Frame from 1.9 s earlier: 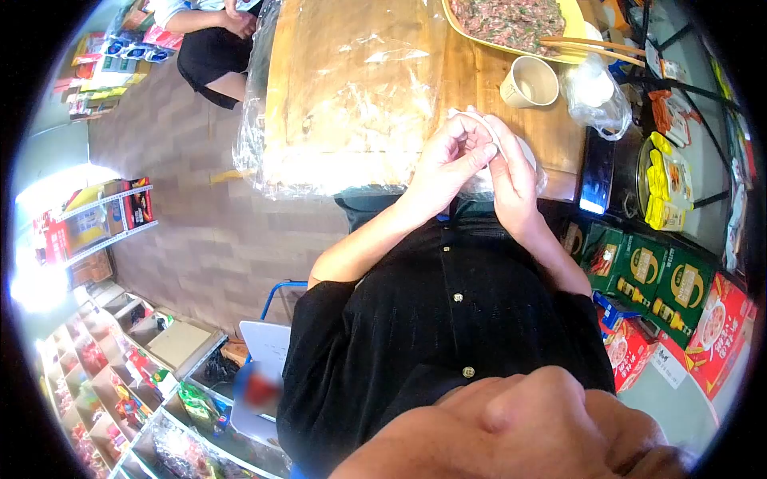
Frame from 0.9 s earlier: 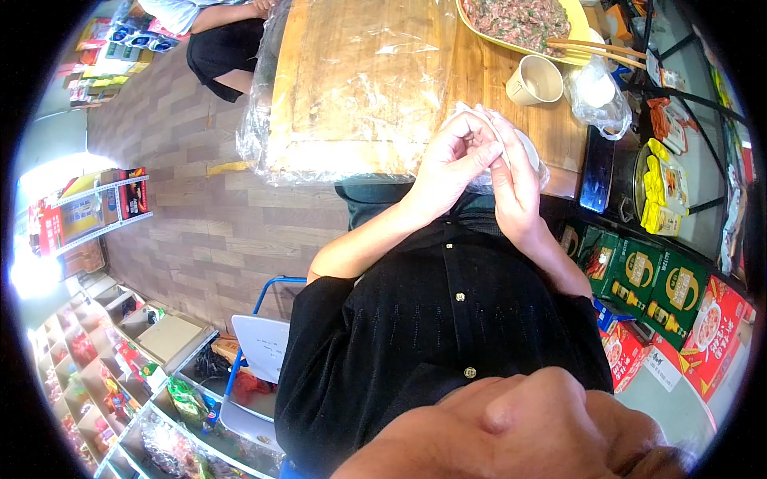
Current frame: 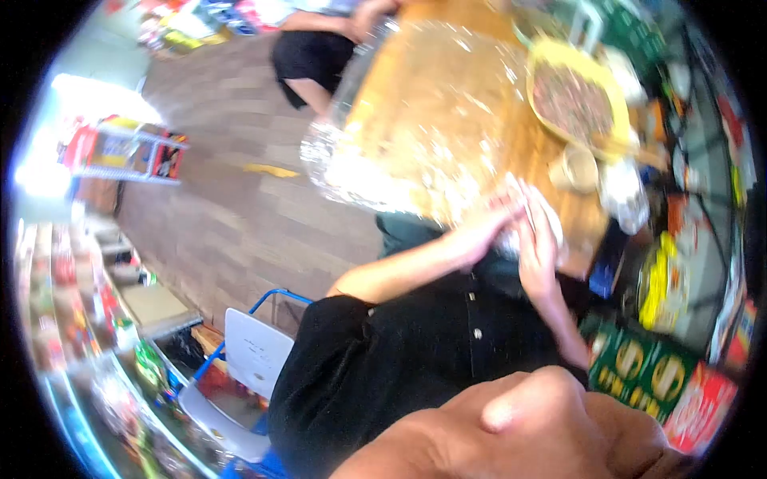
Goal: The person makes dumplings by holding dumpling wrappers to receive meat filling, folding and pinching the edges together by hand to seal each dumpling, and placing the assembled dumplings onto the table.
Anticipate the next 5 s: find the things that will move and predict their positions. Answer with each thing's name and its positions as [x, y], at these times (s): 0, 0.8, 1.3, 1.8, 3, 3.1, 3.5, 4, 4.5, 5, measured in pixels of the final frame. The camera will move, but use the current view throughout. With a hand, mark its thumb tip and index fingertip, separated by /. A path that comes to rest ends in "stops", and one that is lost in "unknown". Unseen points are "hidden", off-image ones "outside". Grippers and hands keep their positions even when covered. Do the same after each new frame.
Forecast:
round white dumpling wrapper: [526, 208] [516, 227] [516, 268] [518, 289] [531, 273] [529, 278] [511, 291] [512, 280] [523, 272] [527, 308]
round white dumpling wrapper: [525, 208] [514, 228] [515, 268] [517, 289] [530, 272] [527, 277] [509, 291] [511, 281] [522, 272] [526, 307]
left hand: [519, 204]/[529, 197] [508, 220]/[507, 225] [512, 253]/[512, 258] [517, 274]/[519, 279] [532, 267]/[528, 270] [531, 273]/[528, 275] [516, 275]/[514, 276] [515, 281]/[512, 271] [520, 279]/[519, 269] [531, 293]/[530, 290]
right hand: [523, 220]/[527, 185] [524, 224]/[524, 230] [525, 256]/[522, 266] [521, 280]/[519, 282] [529, 279]/[529, 285] [528, 284]/[526, 290] [523, 278]/[516, 288] [520, 276]/[509, 278] [526, 280]/[519, 280] [559, 288]/[565, 269]

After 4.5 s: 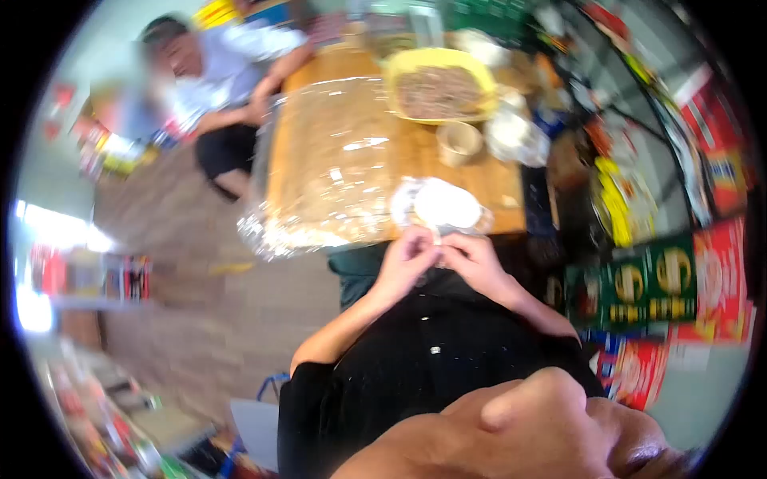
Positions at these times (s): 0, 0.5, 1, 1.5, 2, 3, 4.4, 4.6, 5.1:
round white dumpling wrapper: [437, 244] [457, 271] [464, 254] [454, 240] [437, 236] [454, 225] [459, 218] [458, 219] [454, 228]
round white dumpling wrapper: [436, 244] [452, 271] [460, 256] [455, 240] [438, 237] [452, 228] [457, 221] [455, 222] [452, 231]
left hand: [438, 250]/[434, 244] [452, 257]/[451, 255] [448, 255]/[446, 252] [440, 247]/[436, 235] [431, 231]/[429, 221] [446, 221]/[448, 226] [442, 231]/[442, 222] [440, 227]/[435, 224] [447, 225]/[450, 224]
right hand: [443, 249]/[439, 253] [473, 238]/[470, 220] [458, 262]/[460, 257] [456, 237]/[449, 232] [443, 234]/[432, 225] [454, 230]/[447, 208] [472, 211]/[459, 200] [469, 212]/[462, 195] [461, 221]/[453, 227]

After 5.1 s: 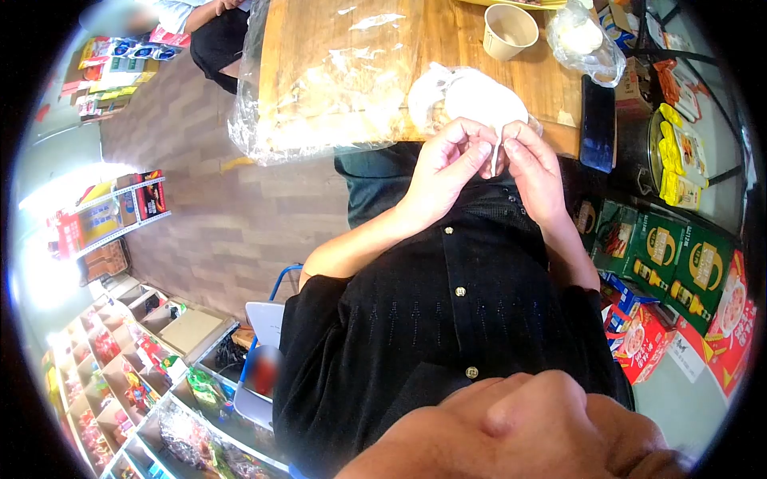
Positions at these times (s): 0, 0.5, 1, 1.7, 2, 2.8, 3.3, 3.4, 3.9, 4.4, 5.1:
round white dumpling wrapper: [497, 150] [498, 151] [502, 150] [505, 143] [508, 140] [570, 138] [526, 128] [498, 127] [455, 148] [435, 159] [426, 154]
round white dumpling wrapper: [494, 150] [495, 151] [497, 151] [501, 144] [496, 139] [484, 104] [473, 101] stops
left hand: [489, 146]/[494, 145] [495, 160]/[495, 146] [501, 165]/[492, 144] [496, 156]/[491, 148] [480, 139]/[484, 140] [458, 92]/[473, 74] [462, 100]/[445, 60] [445, 82]/[465, 65] [428, 126]/[466, 115] [421, 152]/[457, 139] [407, 145]/[450, 133]
right hand: [508, 142]/[496, 147] [507, 150]/[501, 155] [504, 150]/[499, 153] [513, 151]/[506, 153] [538, 139]/[521, 134] [606, 151]/[584, 126] [546, 127]/[546, 106] [516, 131]/[513, 107] [462, 121]/[466, 105] outside outside

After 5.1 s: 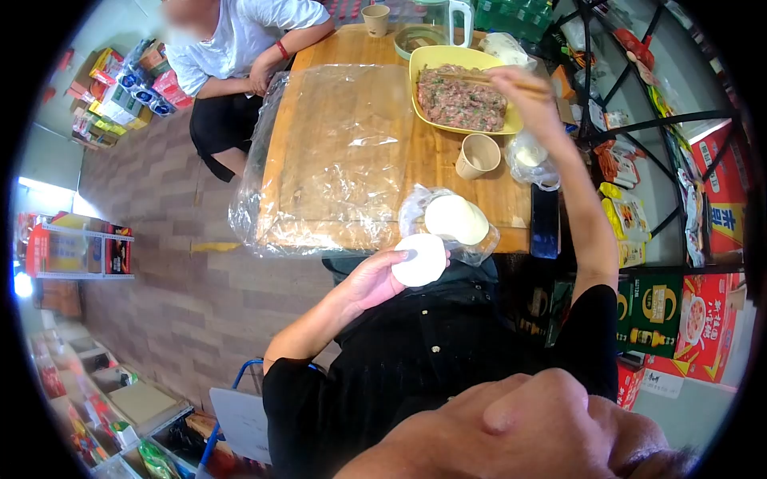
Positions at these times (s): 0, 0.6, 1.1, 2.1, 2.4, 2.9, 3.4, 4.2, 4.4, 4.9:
round white dumpling wrapper: [419, 260] [409, 251] [408, 247] [410, 243] [416, 240] [416, 192] [431, 208] [424, 216] [424, 216] [423, 208]
pair of wooden chopsticks: [494, 80] [492, 82] [477, 102] [494, 110] [490, 107] [519, 126] [499, 199] [493, 109] [479, 109] [478, 106]
left hand: [409, 253]/[435, 243] [397, 244]/[426, 234] [391, 241]/[423, 230] [388, 236]/[416, 228] [389, 225]/[420, 219] [377, 163]/[428, 170] [380, 173]/[441, 185] [382, 186]/[433, 194] [383, 185]/[433, 194] unknown
right hand: [496, 84]/[489, 76] [493, 76]/[483, 73] [480, 94]/[472, 87] [498, 102]/[489, 97] [497, 101]/[487, 95] [543, 118]/[530, 111] [545, 190]/[530, 153] [508, 101]/[497, 94] [485, 105]/[477, 99] [480, 105]/[473, 101]

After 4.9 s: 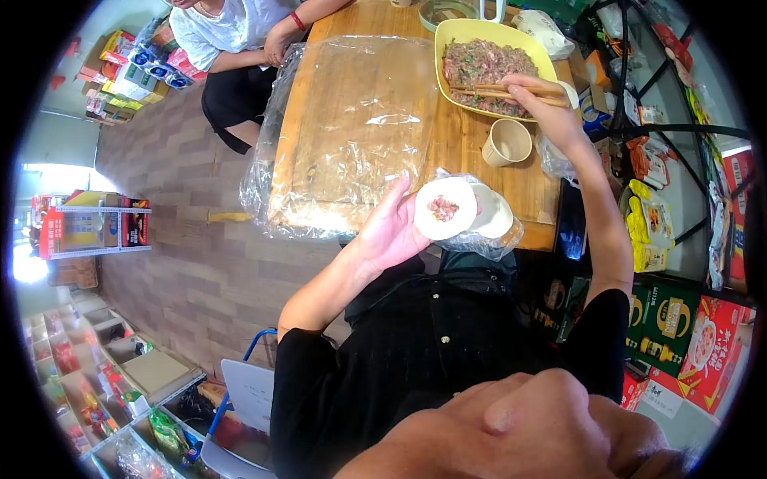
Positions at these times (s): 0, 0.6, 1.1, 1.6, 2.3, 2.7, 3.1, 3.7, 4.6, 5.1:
round white dumpling wrapper: [442, 201] [441, 191] [447, 203] [444, 201] [481, 206] [518, 273] [512, 291] [521, 278] [554, 249] [537, 242]
pair of wooden chopsticks: [512, 92] [540, 139] [543, 197] [552, 170] [568, 97] [567, 115] stops
right hand: [513, 89]/[505, 83] [592, 127]/[575, 112] [600, 183]/[583, 148] [602, 144]/[586, 132] [568, 98]/[565, 94] [560, 240]/[519, 236] [532, 266]/[504, 255] [548, 274]/[515, 253] [583, 239]/[553, 225] [575, 225]/[539, 215]

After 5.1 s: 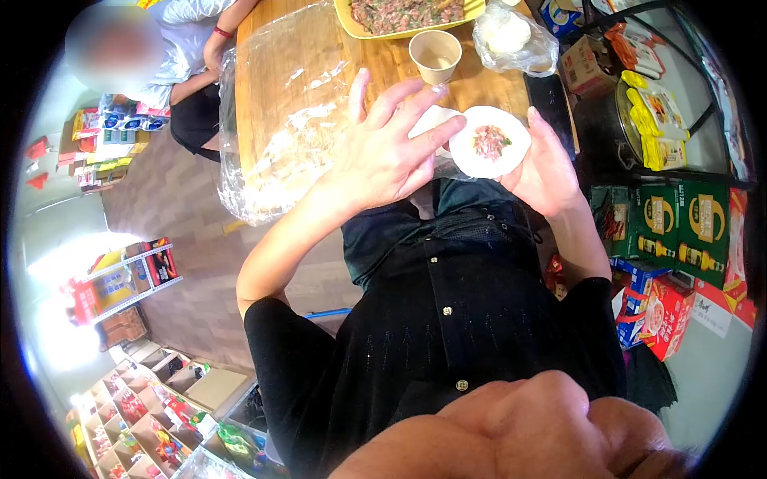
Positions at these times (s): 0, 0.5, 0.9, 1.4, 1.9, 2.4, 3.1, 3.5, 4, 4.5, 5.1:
round white dumpling wrapper: [489, 143] [461, 134] [439, 132] [436, 125] [471, 143] [492, 137] [488, 143] [435, 145] [410, 157] [404, 166] [405, 169]
left hand: [420, 153]/[461, 123] [398, 169]/[434, 138] [411, 196]/[443, 166] [460, 211]/[453, 145] [466, 78]/[433, 66] [473, 72]/[440, 61] [482, 190]/[499, 133] [426, 206]/[468, 210] [401, 214]/[434, 221] [410, 213]/[430, 222] [398, 167]/[348, 99]
right hand: [529, 110]/[480, 111] [496, 95]/[448, 105] [471, 92]/[421, 106] [476, 89]/[417, 103] [514, 114]/[466, 115] [533, 113]/[487, 109] [531, 107]/[475, 99] [479, 99]/[422, 122] [441, 108]/[391, 133] [437, 123]/[390, 135] [412, 181]/[388, 146]

